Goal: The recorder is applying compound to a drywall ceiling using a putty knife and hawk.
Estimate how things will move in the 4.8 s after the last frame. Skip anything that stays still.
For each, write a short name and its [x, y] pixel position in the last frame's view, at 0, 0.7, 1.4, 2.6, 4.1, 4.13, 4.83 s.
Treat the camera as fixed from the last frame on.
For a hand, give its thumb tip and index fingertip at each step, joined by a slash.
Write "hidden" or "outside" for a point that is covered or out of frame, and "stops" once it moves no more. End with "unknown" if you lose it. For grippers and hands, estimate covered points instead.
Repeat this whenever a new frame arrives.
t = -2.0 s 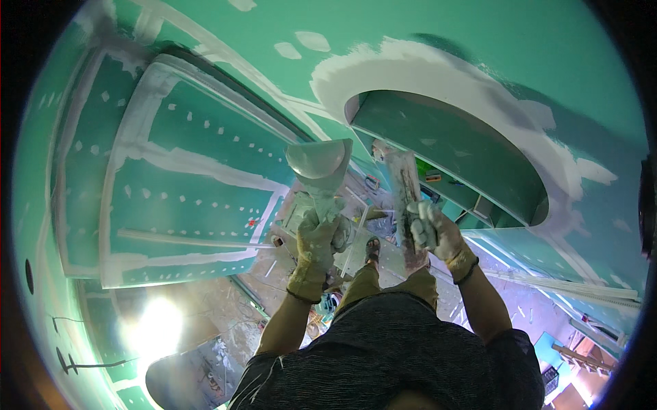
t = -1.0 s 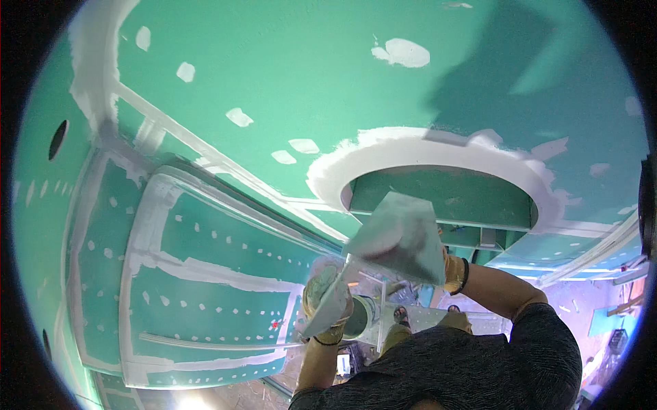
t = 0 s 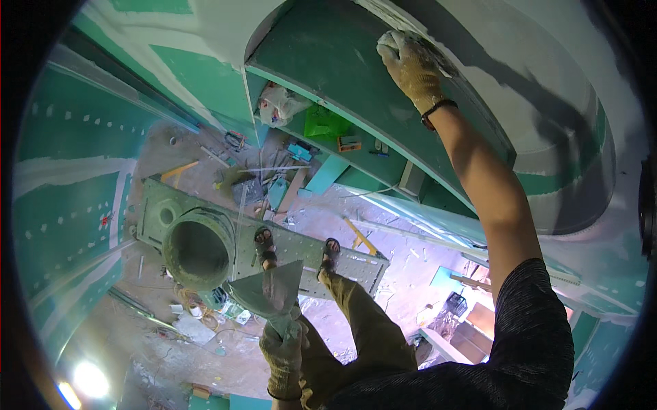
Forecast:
wide triangular putty knife: [272, 295] [263, 284] [268, 279] [323, 272] [415, 177] [417, 179] [284, 160]
rectangular steel plastering trowel: [411, 36] [397, 15] [414, 26] [492, 108] [406, 272] [402, 280] [448, 234]
left hand: [294, 322]/[292, 312] [280, 313]/[280, 306] [284, 306]/[285, 302] [340, 300]/[334, 292] [387, 182]/[407, 152] [387, 179]/[410, 148] [267, 209]/[264, 191]
right hand: [383, 49]/[388, 38] [352, 6]/[374, 3] [372, 16]/[387, 12] [475, 114]/[483, 109] [419, 280]/[400, 272] [413, 284]/[396, 277] [453, 228]/[446, 218]

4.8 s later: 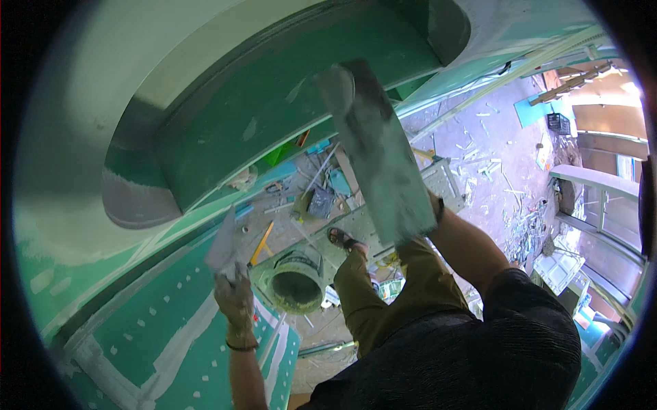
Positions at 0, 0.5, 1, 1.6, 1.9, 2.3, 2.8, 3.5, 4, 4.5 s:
wide triangular putty knife: [224, 249] [263, 297] [278, 275] [270, 289] [269, 292] [268, 315] [275, 317] [309, 266] [253, 271] [244, 288]
rectangular steel plastering trowel: [378, 152] [344, 33] [362, 7] [318, 17] [299, 22] [236, 58] [193, 156] [334, 223] [367, 192] [277, 220]
left hand: [238, 274]/[231, 268] [300, 311]/[294, 307] [306, 308]/[298, 302] [301, 301]/[295, 291] [300, 305]/[294, 295] [299, 323]/[299, 323] [308, 325]/[306, 321] [320, 305]/[332, 299] [296, 300]/[296, 299] [253, 315]/[234, 312]
right hand: [378, 141]/[358, 145] [364, 21]/[364, 24] [361, 22]/[359, 24] [335, 16]/[339, 20] [306, 20]/[304, 19] [238, 79]/[244, 67] [202, 137]/[200, 137] [358, 198]/[341, 185] [377, 178]/[378, 182] [308, 239]/[281, 243]

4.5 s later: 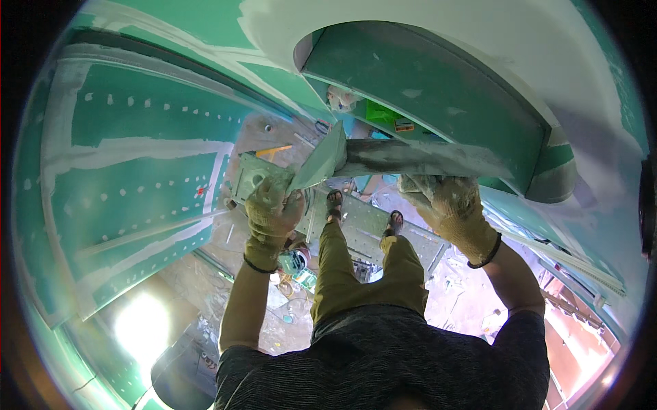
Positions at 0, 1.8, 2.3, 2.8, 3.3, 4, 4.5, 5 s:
wide triangular putty knife: [321, 164] [266, 214] [288, 212] [318, 216] [342, 218] [351, 218] [348, 219] [354, 218]
rectangular steel plastering trowel: [421, 160] [344, 57] [396, 75] [451, 98] [486, 121] [512, 140] [521, 153] [521, 157]
left hand: [296, 187]/[293, 170] [277, 233]/[281, 235] [297, 236]/[300, 236] [325, 242]/[326, 243] [350, 245]/[351, 242] [357, 246]/[357, 248] stops
right hand: [417, 188]/[411, 172] [351, 25]/[351, 30] [402, 44]/[401, 51] [458, 72]/[453, 77] [496, 99]/[491, 104] [523, 124]/[517, 129] [535, 146]/[531, 149] [535, 146]/[527, 151]

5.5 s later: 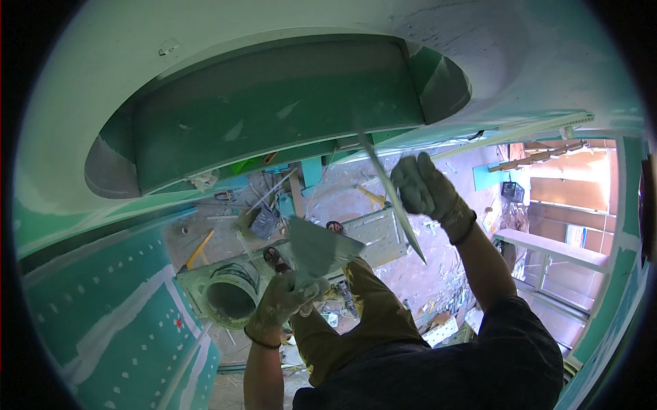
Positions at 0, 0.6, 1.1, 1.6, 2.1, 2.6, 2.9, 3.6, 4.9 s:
wide triangular putty knife: [316, 252] [220, 263] [252, 284] [267, 278] [277, 280] [283, 275] [284, 275] [268, 280] [247, 255]
rectangular steel plastering trowel: [388, 187] [377, 126] [392, 102] hidden hidden hidden hidden hidden [259, 241]
left hand: [313, 279]/[316, 286] [234, 293]/[237, 287] [268, 306]/[275, 306] [279, 299]/[288, 302] [290, 303]/[296, 302] [296, 299]/[302, 298] [297, 298]/[304, 299] [279, 304]/[288, 313] [246, 282]/[259, 285]
right hand: [422, 155]/[398, 175] [389, 138]/[389, 127] [402, 82]/[406, 87] unknown

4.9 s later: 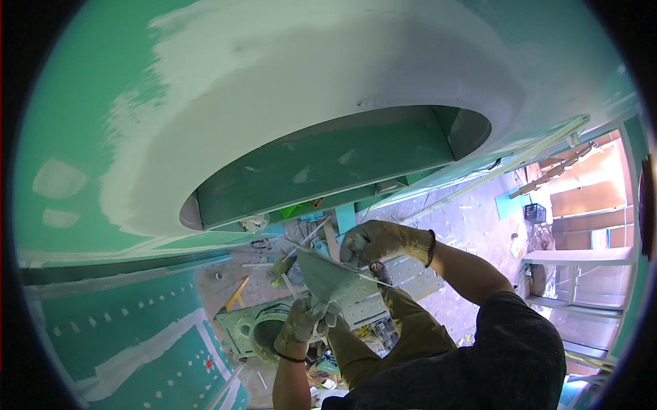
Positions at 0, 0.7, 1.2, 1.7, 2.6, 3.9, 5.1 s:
wide triangular putty knife: [323, 279] [312, 307] [323, 312] [332, 309] [312, 323] [289, 339] [314, 336]
rectangular steel plastering trowel: [339, 264] [398, 172] [373, 122] [354, 117] [314, 107] [309, 182] [257, 114]
left hand: [324, 302]/[333, 307] [326, 327]/[334, 327] [335, 333]/[342, 336] [344, 330]/[352, 332] [319, 351]/[332, 352] [298, 354]/[313, 353] [320, 350]/[336, 350]
right hand: [361, 258]/[349, 252] [409, 172]/[404, 169] [410, 104]/[408, 108] unknown

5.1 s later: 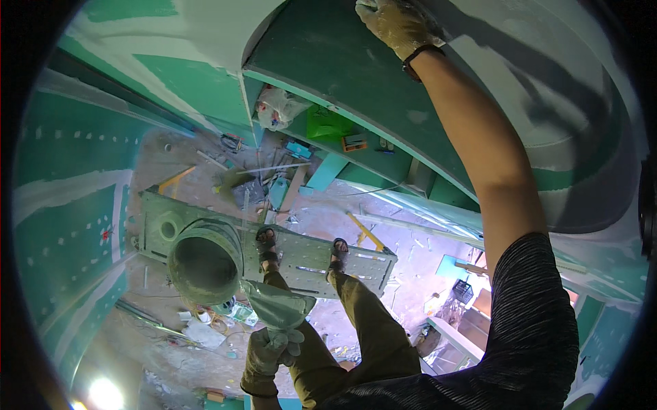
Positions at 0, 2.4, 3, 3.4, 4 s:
wide triangular putty knife: [278, 309] [532, 303] [213, 375] [383, 404] outside
rectangular steel plastering trowel: [423, 20] [458, 364] [477, 346] [459, 357] [313, 381]
left hand: [284, 335]/[296, 338] [444, 372]/[564, 336] outside outside outside
right hand: [364, 2]/outside [493, 327]/[469, 333] [511, 307]/[485, 314] [499, 321]/[462, 334] [359, 388]/[347, 361]

